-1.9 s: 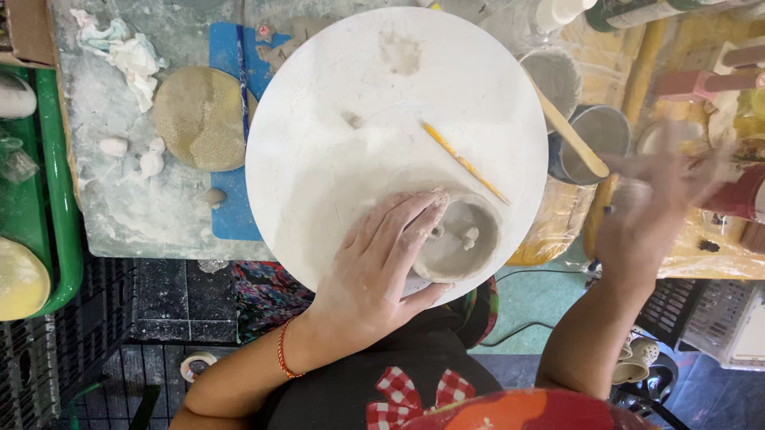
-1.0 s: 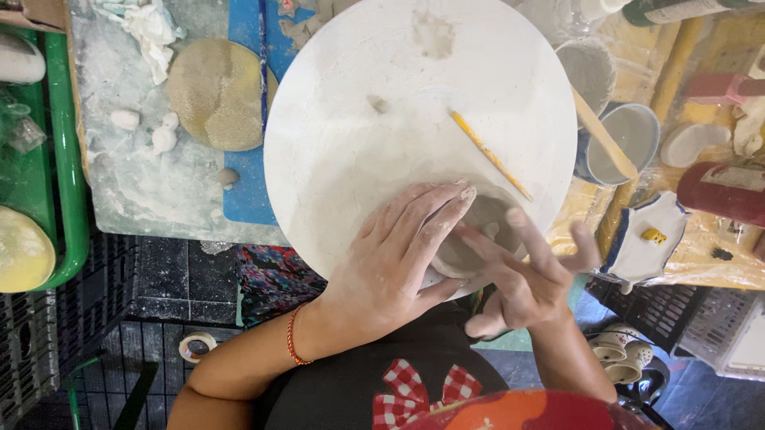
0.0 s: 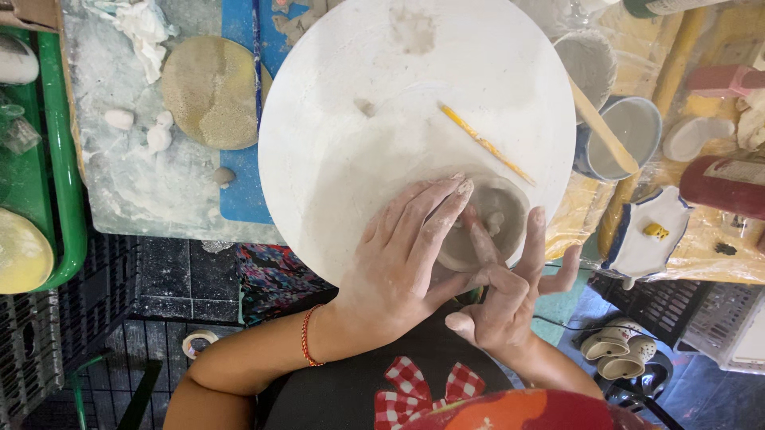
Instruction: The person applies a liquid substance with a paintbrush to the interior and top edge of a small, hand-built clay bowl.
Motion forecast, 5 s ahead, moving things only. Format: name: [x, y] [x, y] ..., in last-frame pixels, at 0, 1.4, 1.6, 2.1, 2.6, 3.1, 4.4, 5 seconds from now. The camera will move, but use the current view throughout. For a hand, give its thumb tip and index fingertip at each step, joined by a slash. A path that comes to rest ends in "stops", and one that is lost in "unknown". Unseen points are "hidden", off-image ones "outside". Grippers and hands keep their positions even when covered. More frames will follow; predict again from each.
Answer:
small gray clay bowl: [480, 223] [486, 222] [487, 222] [482, 226] [480, 224] [483, 226] [491, 215] [500, 207]
left hand: [476, 275]/[461, 192] [463, 279]/[470, 184] [463, 280]/[471, 183] [471, 283]/[468, 182] [468, 283]/[463, 179] [469, 282]/[466, 182] [480, 275]/[476, 175] [470, 264]/[478, 169]
right hand: [455, 317]/[491, 271] [631, 170]/[643, 142] [676, 192]/[662, 160] [492, 340]/[498, 275] [486, 322]/[491, 247] [502, 321]/[493, 243] [497, 353]/[478, 264] [521, 254]/[543, 240]

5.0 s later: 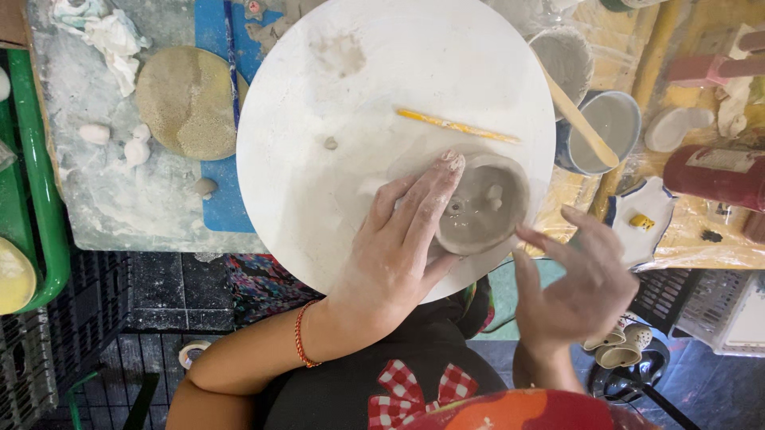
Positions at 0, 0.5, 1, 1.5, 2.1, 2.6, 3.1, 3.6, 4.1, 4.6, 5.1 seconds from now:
left hand: [455, 261]/[453, 168] [451, 265]/[451, 169] [452, 267]/[453, 169] [458, 277]/[475, 207] [467, 285]/[486, 209] [469, 282]/[485, 204] [464, 279]/[487, 204] [464, 280]/[484, 207] [462, 281]/[485, 205] [472, 264]/[458, 176] [467, 262]/[451, 178]
right hand: [504, 249]/[526, 234] [530, 291]/[517, 231] [536, 288]/[522, 236] [506, 291]/[504, 225] [513, 292]/[506, 208] [507, 286]/[505, 203] [514, 288]/[506, 205] [526, 292]/[512, 207] [508, 289]/[502, 207] [483, 308]/[496, 233] [453, 318]/[501, 225]

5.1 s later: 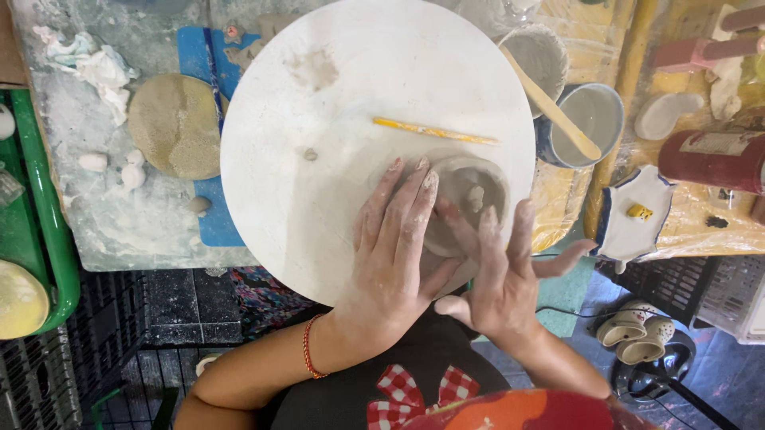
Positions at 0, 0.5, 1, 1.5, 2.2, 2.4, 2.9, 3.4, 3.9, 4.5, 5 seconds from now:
round white pottery turntable: [378, 154] [378, 154] [373, 157] [366, 161] [361, 167] [359, 165] [356, 164] [356, 164] [346, 166] [338, 169] [332, 177]
small gray clay bowl: [461, 205] [462, 211] [453, 213] [358, 263] stops
left hand: [456, 262]/[427, 180] [451, 264]/[429, 178] [456, 299]/[405, 191] [340, 286]/[280, 187] [277, 200]/[259, 145] [279, 199]/[259, 146] [278, 196]/[256, 143] [280, 201]/[259, 149] [287, 220]/[262, 164] [301, 235]/[268, 187] [302, 230]/[273, 181]
right hand: [444, 319]/[487, 224] [461, 338]/[471, 234] [621, 200]/[665, 140] [588, 182]/[618, 115] [437, 340]/[424, 256] [411, 343]/[403, 248] [408, 342]/[403, 243] [420, 327]/[427, 241] [400, 353]/[415, 247] [382, 372]/[422, 243] [380, 370]/[426, 244]

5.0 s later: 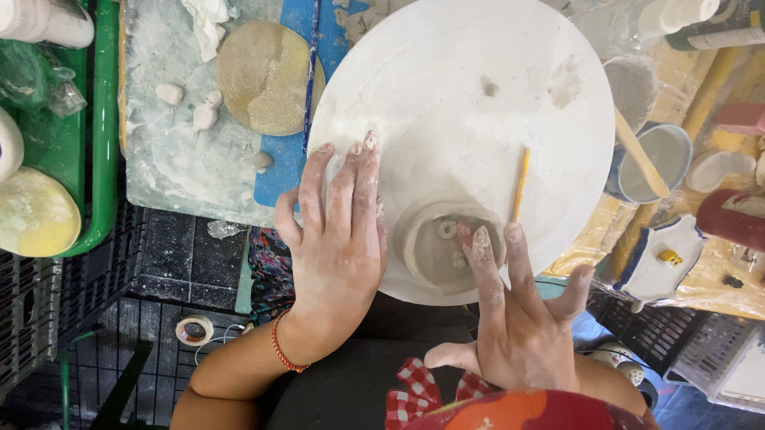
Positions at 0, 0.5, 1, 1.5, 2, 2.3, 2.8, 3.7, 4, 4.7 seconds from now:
left hand: [371, 203]/[364, 146] [373, 200]/[369, 137] [373, 183]/[382, 121] [373, 183]/[381, 121] [372, 189]/[382, 126] [371, 185]/[381, 123] [374, 186]/[381, 123] [376, 188]/[371, 125] [361, 212]/[358, 152] outside
right hand: [425, 358]/[491, 242] [584, 387]/[603, 251] [682, 207]/[727, 159] [640, 307]/[703, 240] [479, 296]/[490, 212] [474, 317]/[491, 235] [482, 312]/[496, 237] [487, 316]/[509, 253] [502, 235]/[509, 183] [509, 237]/[539, 172]

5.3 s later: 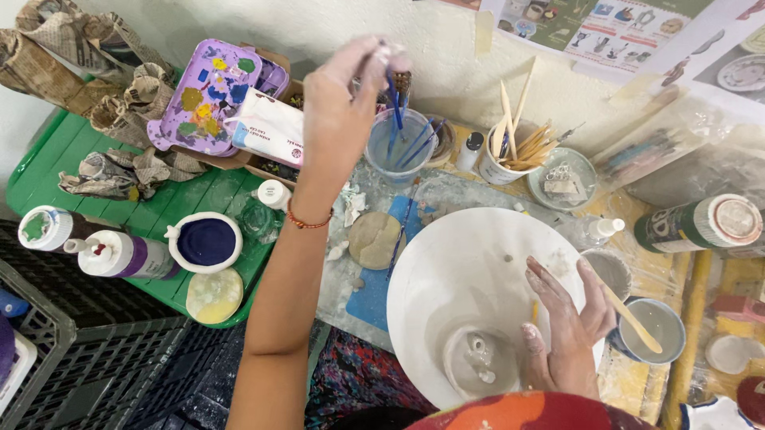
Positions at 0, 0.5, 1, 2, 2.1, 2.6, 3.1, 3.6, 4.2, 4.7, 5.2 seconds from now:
blue-handled paintbrush: hidden hidden hidden hidden hidden [382, 75] [403, 114] [537, 284] [588, 419] [559, 367] [568, 394]
blue-handled paintbrush: [393, 98] [388, 71] [380, 76] hidden hidden hidden hidden hidden hidden hidden hidden
left hand: [384, 61]/[391, 51] [370, 41]/[376, 15] [358, 46]/[365, 22] [431, 107]/[426, 87] [441, 111]/[431, 99] [355, 17]/[371, 19] [427, 89]/[429, 77] [552, 346]/[586, 324] [483, 423]/[493, 315] [495, 399]/[495, 314] [494, 391]/[494, 300]
right hand: [525, 327]/[532, 280] [521, 309]/[528, 264] [520, 311]/[526, 267] [516, 309]/[523, 268] [514, 309]/[522, 269] [516, 313]/[523, 270] [521, 309]/[532, 269] [528, 309]/[555, 282] outside/[608, 423] [588, 381]/[570, 368] [590, 405]/[587, 397]

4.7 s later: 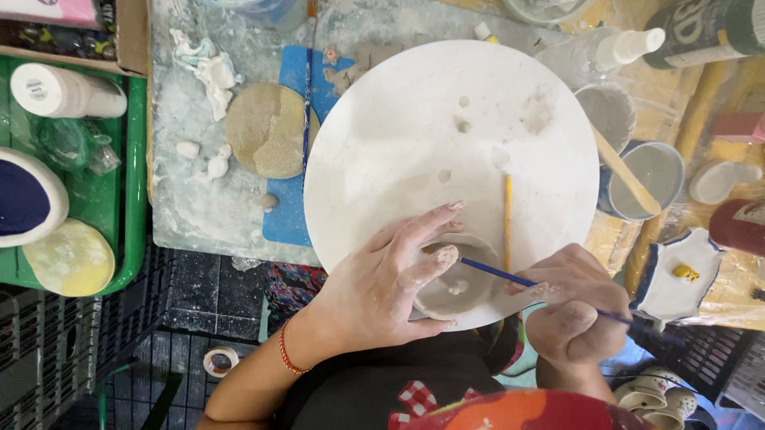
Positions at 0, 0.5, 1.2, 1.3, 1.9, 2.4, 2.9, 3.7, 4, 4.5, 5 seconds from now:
small gray clay bowl: [455, 276] [455, 267] [452, 261] stops
blue-handled paintbrush: [540, 288] [548, 313] [537, 326] [529, 322] [538, 330] [527, 319] [530, 314] [526, 332] [527, 342] [514, 331] [523, 335]
left hand: [460, 326]/[458, 253] [458, 318]/[456, 228] [458, 310]/[449, 220] stops
right hand: [580, 310]/[552, 282] [577, 333]/[569, 311] [518, 333]/[534, 328] [512, 326]/[537, 324] [516, 316]/[572, 328] [508, 317]/[548, 314] [510, 302]/[545, 299] [510, 328]/[530, 317] [512, 325]/[529, 326] [507, 322]/[522, 321] [510, 326]/[532, 325]

